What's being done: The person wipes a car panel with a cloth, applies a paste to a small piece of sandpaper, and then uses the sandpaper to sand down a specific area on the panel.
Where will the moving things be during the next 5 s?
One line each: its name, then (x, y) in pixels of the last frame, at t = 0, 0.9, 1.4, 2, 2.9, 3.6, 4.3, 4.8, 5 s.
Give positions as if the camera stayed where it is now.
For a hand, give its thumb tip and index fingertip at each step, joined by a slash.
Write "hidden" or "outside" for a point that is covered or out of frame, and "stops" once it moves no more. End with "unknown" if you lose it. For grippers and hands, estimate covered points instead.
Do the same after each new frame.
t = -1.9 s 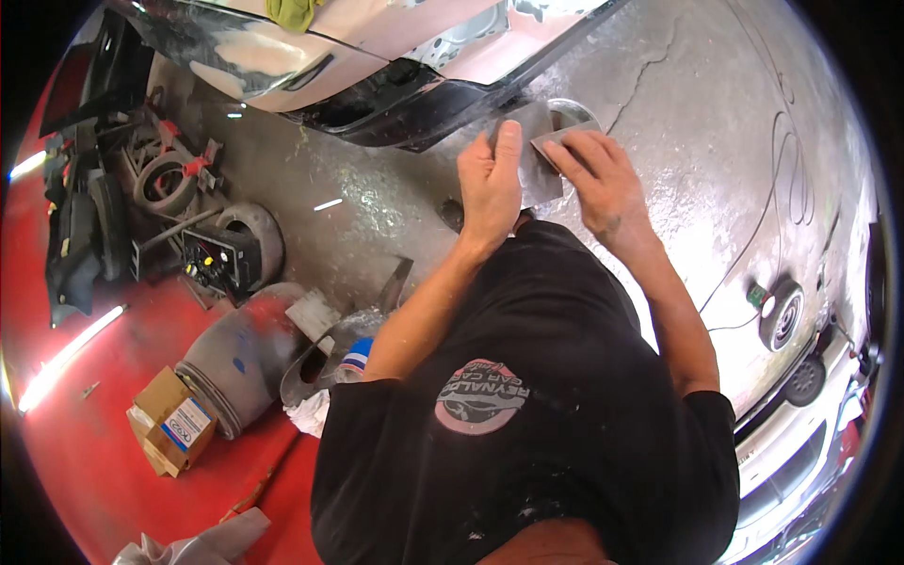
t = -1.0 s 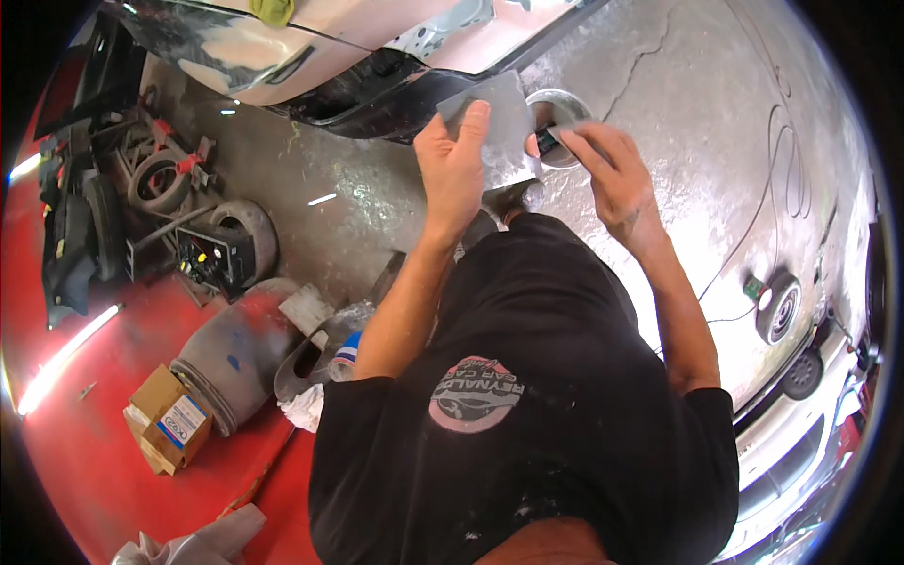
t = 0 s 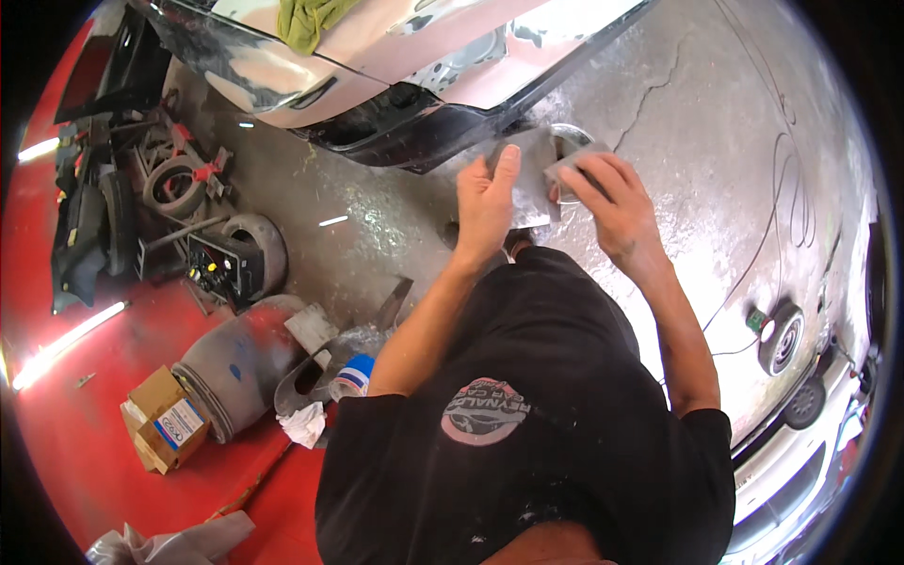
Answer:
flat metal putty spreader: (520, 181) (517, 168) (512, 160) (487, 159) (442, 163) (460, 157) (474, 163) (476, 167) (471, 160)
flat metal putty spreader: (576, 162) (582, 192) (578, 196) (548, 156) (500, 198) (505, 180) (512, 182) (516, 186) (530, 184)
left hand: (509, 150)/(525, 152) (501, 146)/(516, 139) (487, 132)/(497, 125) (479, 129)/(494, 143) (439, 141)/(451, 140) (448, 140)/(457, 146) (465, 142)/(475, 146) stops
right hand: (595, 204)/(568, 171) (602, 221)/(576, 197) (592, 232)/(570, 207) (557, 197)/(536, 158) (504, 223)/(490, 197) (508, 209)/(495, 184) (509, 210)/(497, 183) (517, 213)/(503, 187) (533, 205)/(522, 181)

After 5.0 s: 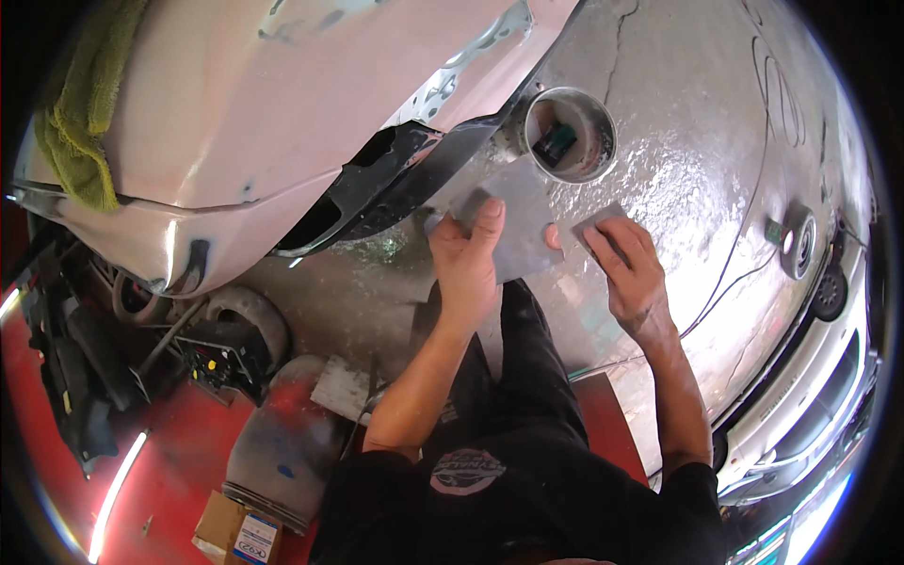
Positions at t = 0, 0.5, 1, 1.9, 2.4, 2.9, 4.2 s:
flat metal putty spreader: (510, 222) (497, 191) (499, 201) (492, 234) (518, 270) (523, 267) (518, 194)
flat metal putty spreader: (600, 232) (584, 249) (615, 224) (604, 57) (562, 17) (567, 30) (610, 187)
left hand: (494, 198)/(503, 189) (472, 171)/(482, 160) (483, 173)/(491, 161) (482, 218)/(483, 213) (512, 255)/(518, 251) (519, 251)/(524, 243) (506, 163)/(515, 151)
right hand: (609, 261)/(591, 234) (596, 280)/(576, 254) (619, 263)/(601, 232) (615, 110)/(578, 72) (579, 51)/(532, 25) (582, 76)/(539, 44) (627, 242)/(596, 215)

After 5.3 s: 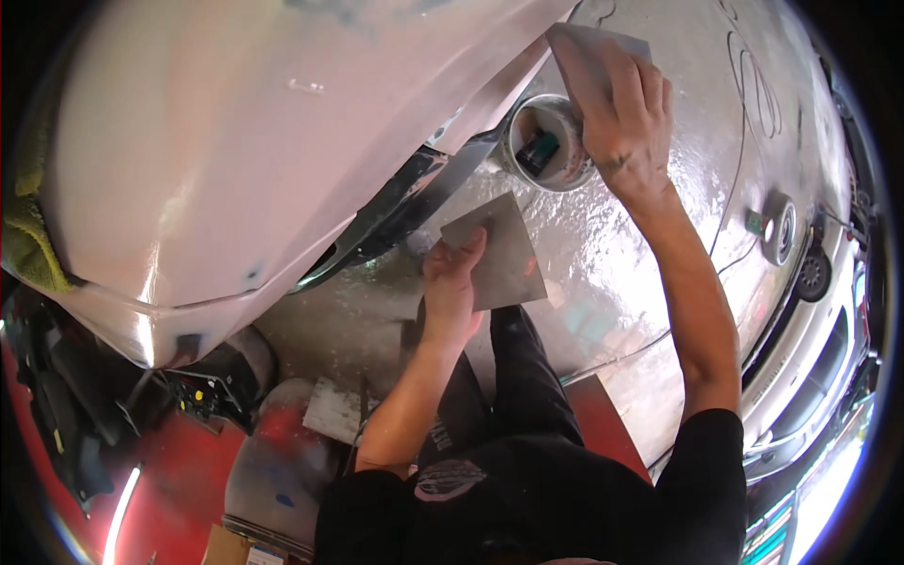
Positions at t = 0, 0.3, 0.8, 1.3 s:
flat metal putty spreader: (494, 253) (490, 260) (486, 267) (486, 271)
left hand: (479, 233)/(480, 223) (475, 240)/(476, 227) (471, 247)/(472, 239) (471, 252)/(472, 241)

